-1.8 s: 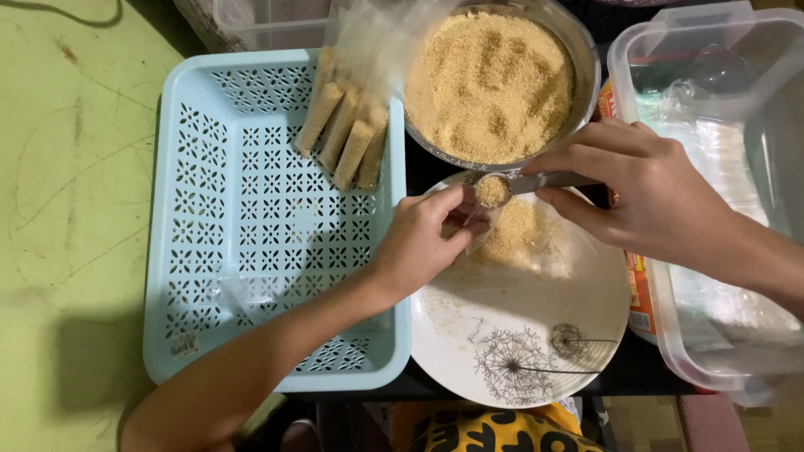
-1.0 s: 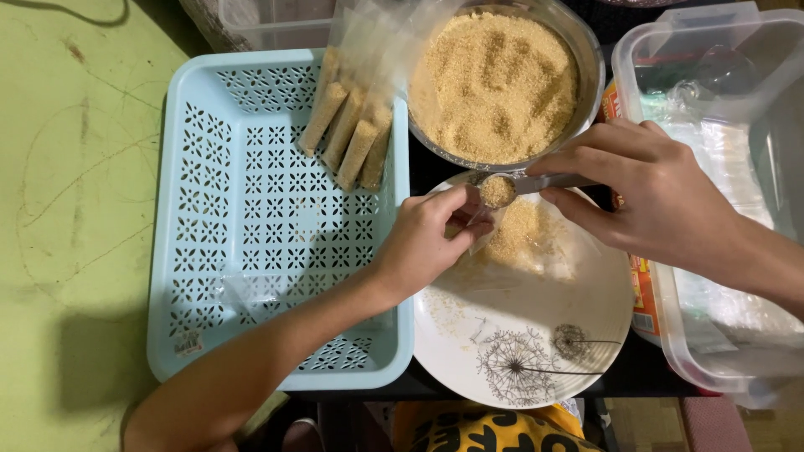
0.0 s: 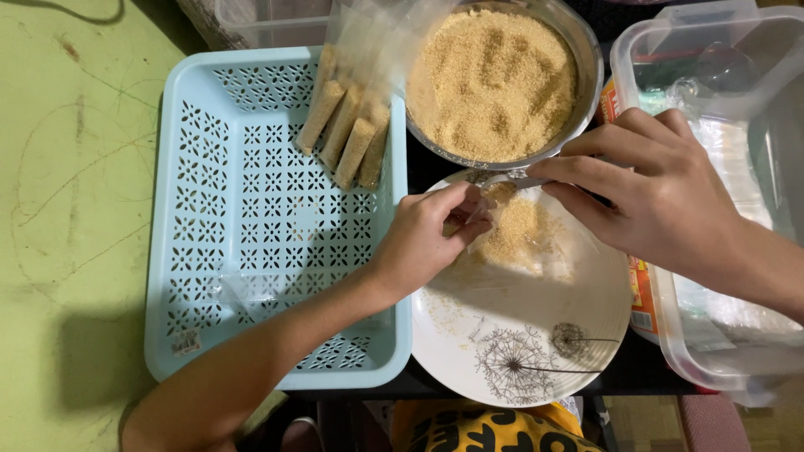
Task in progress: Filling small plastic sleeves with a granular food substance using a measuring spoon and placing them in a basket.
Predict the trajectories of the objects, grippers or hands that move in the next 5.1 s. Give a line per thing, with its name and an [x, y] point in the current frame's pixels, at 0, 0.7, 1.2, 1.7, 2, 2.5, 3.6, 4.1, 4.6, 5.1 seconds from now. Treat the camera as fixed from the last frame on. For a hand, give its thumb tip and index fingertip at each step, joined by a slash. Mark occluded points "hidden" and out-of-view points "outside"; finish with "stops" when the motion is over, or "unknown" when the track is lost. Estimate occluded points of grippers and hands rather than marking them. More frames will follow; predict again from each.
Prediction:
gray measuring spoon: [528, 182] [522, 182] [510, 231] [511, 235] [512, 234] [511, 232] [516, 112] [548, 164] [537, 180] [530, 186]
left hand: [493, 229]/[490, 210] [489, 232]/[489, 206] [494, 238]/[496, 224] [496, 247]/[500, 232] [504, 242]/[498, 231] [483, 240]/[500, 222] [495, 238]/[495, 217] [486, 233]/[493, 210] [497, 232]/[490, 218] [490, 230]/[489, 218]
right hand: [542, 179]/[536, 172] [552, 177]/[542, 176] [518, 225]/[505, 214] [520, 221]/[510, 214] [521, 217]/[511, 212] [521, 216]/[509, 211] [513, 119]/[503, 105] [552, 179]/[534, 151] [549, 176]/[540, 169] [562, 161]/[543, 179]

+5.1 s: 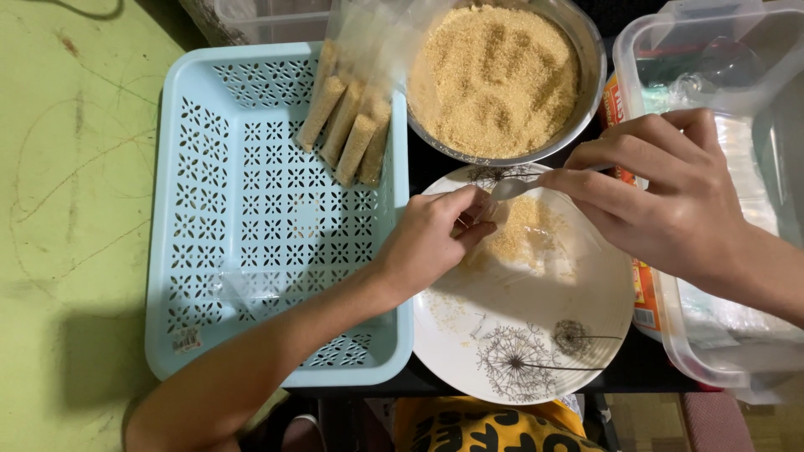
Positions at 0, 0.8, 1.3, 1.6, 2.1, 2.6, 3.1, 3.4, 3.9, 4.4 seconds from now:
gray measuring spoon: [533, 182] [503, 123] [528, 127] [551, 136] [561, 162] [555, 172] [546, 176] [534, 178] [518, 208] [505, 208]
right hand: [565, 157]/[546, 175] [510, 121]/[500, 109] [536, 129]/[527, 120] [554, 156]/[544, 130] [567, 181]/[545, 150] [564, 184]/[547, 155] [564, 169]/[548, 163] [572, 159]/[551, 169] [526, 222]/[509, 196] [515, 216]/[511, 201]

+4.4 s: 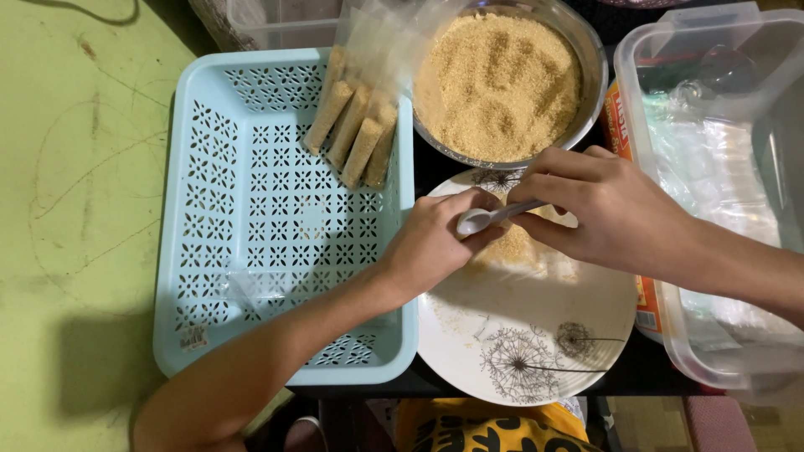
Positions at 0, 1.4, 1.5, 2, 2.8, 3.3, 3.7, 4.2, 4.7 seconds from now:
gray measuring spoon: [507, 211] [515, 127] [519, 123] [551, 147] [531, 183] [500, 123] [528, 139] [553, 174] [534, 184]
right hand: [518, 219]/[513, 205] [514, 135]/[504, 119] [517, 131]/[511, 119] [557, 159]/[540, 137] [559, 173]/[543, 178] [506, 125]/[492, 110] [521, 152]/[515, 136] [554, 191]/[538, 161] [555, 175]/[545, 171]

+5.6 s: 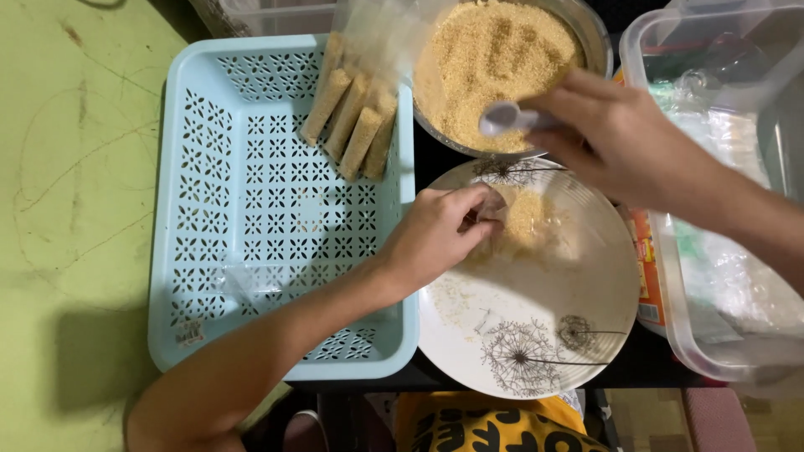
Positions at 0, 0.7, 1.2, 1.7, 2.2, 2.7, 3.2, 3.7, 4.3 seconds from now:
gray measuring spoon: [534, 119] [522, 115] [550, 170] [539, 170] [499, 94] [535, 128] [551, 167] [534, 171] [522, 85]
left hand: [488, 224]/[497, 212] [500, 223]/[502, 212] [494, 224]/[490, 216] [498, 222]/[496, 214] [498, 226]/[495, 217] [501, 222]/[500, 214] [497, 222]/[487, 218] [500, 222]/[492, 210] [504, 231]/[496, 215]
right hand: [537, 131]/[521, 110] [525, 126]/[512, 103] [556, 183]/[543, 159] [585, 153]/[545, 167] [528, 90]/[502, 76] [537, 138]/[524, 123] [564, 173]/[547, 156] [562, 163]/[543, 167] [550, 76]/[529, 69]

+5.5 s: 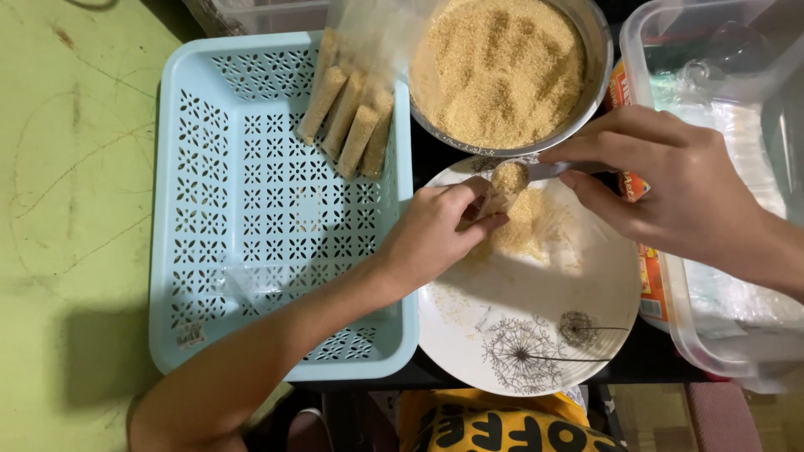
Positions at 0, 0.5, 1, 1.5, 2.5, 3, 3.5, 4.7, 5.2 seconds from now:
gray measuring spoon: [550, 169] [536, 174] [542, 114] [516, 98] [516, 98] [516, 98] [516, 98] [507, 91] [508, 109]
clear plastic sleeve: [496, 202] [496, 201] [497, 207] [498, 199] [501, 182] [504, 166] [518, 146] [516, 211] [517, 213]
left hand: [503, 222]/[495, 212] [500, 220]/[497, 209] [502, 224]/[500, 215] [498, 218]/[499, 214] [502, 221]/[511, 205] [500, 237]/[509, 197] [507, 233]/[506, 158] [495, 209]/[505, 197] [505, 218]/[505, 197]
right hand: [566, 175]/[549, 157] [566, 159]/[548, 164] [557, 115]/[544, 102] [515, 201]/[481, 183] [521, 115]/[536, 115] [522, 83]/[532, 97] [518, 122]/[501, 146] [520, 88]/[534, 82] [521, 102]/[500, 106]

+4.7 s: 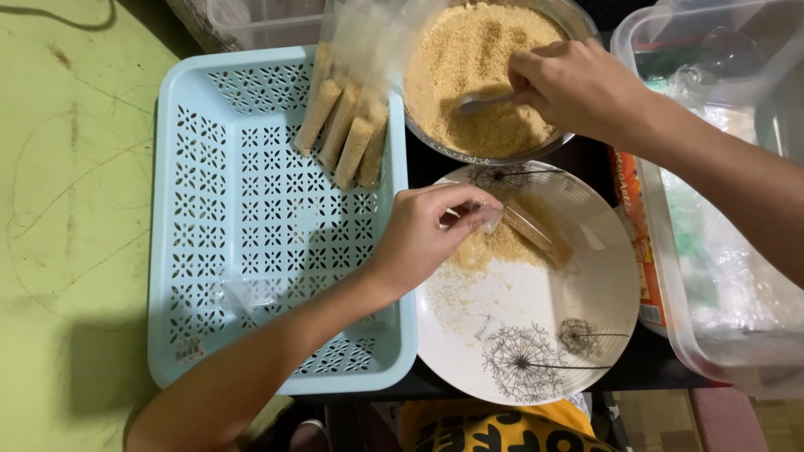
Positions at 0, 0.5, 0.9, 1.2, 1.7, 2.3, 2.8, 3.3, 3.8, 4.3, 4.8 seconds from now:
gray measuring spoon: [500, 99] [502, 117] [513, 125] [534, 135] [536, 161] [526, 170] [506, 108] [514, 111] stops
clear plastic sleeve: [511, 218] [512, 220] [515, 219] [516, 221] [514, 221] [513, 224] [511, 220] [513, 227] [530, 175] [518, 153] [343, 114]
left hand: [490, 217]/[500, 205] [500, 225]/[500, 205] [494, 215]/[498, 202] [494, 217]/[497, 199] [497, 219]/[495, 196] [497, 221]/[498, 194] [488, 213]/[491, 187] [510, 241]/[510, 170] [511, 239]/[500, 232] [499, 213]/[497, 204] [488, 235]/[490, 247]
right hand: [514, 95]/[527, 89] [515, 110]/[494, 114] [527, 123]/[511, 118] [548, 137]/[524, 125] [567, 158]/[536, 145] [569, 148]/[533, 163] [511, 123]/[506, 106] [494, 201]/[498, 188] [559, 76]/[582, 73] [531, 100]/[529, 111] [355, 13]/[359, 63]

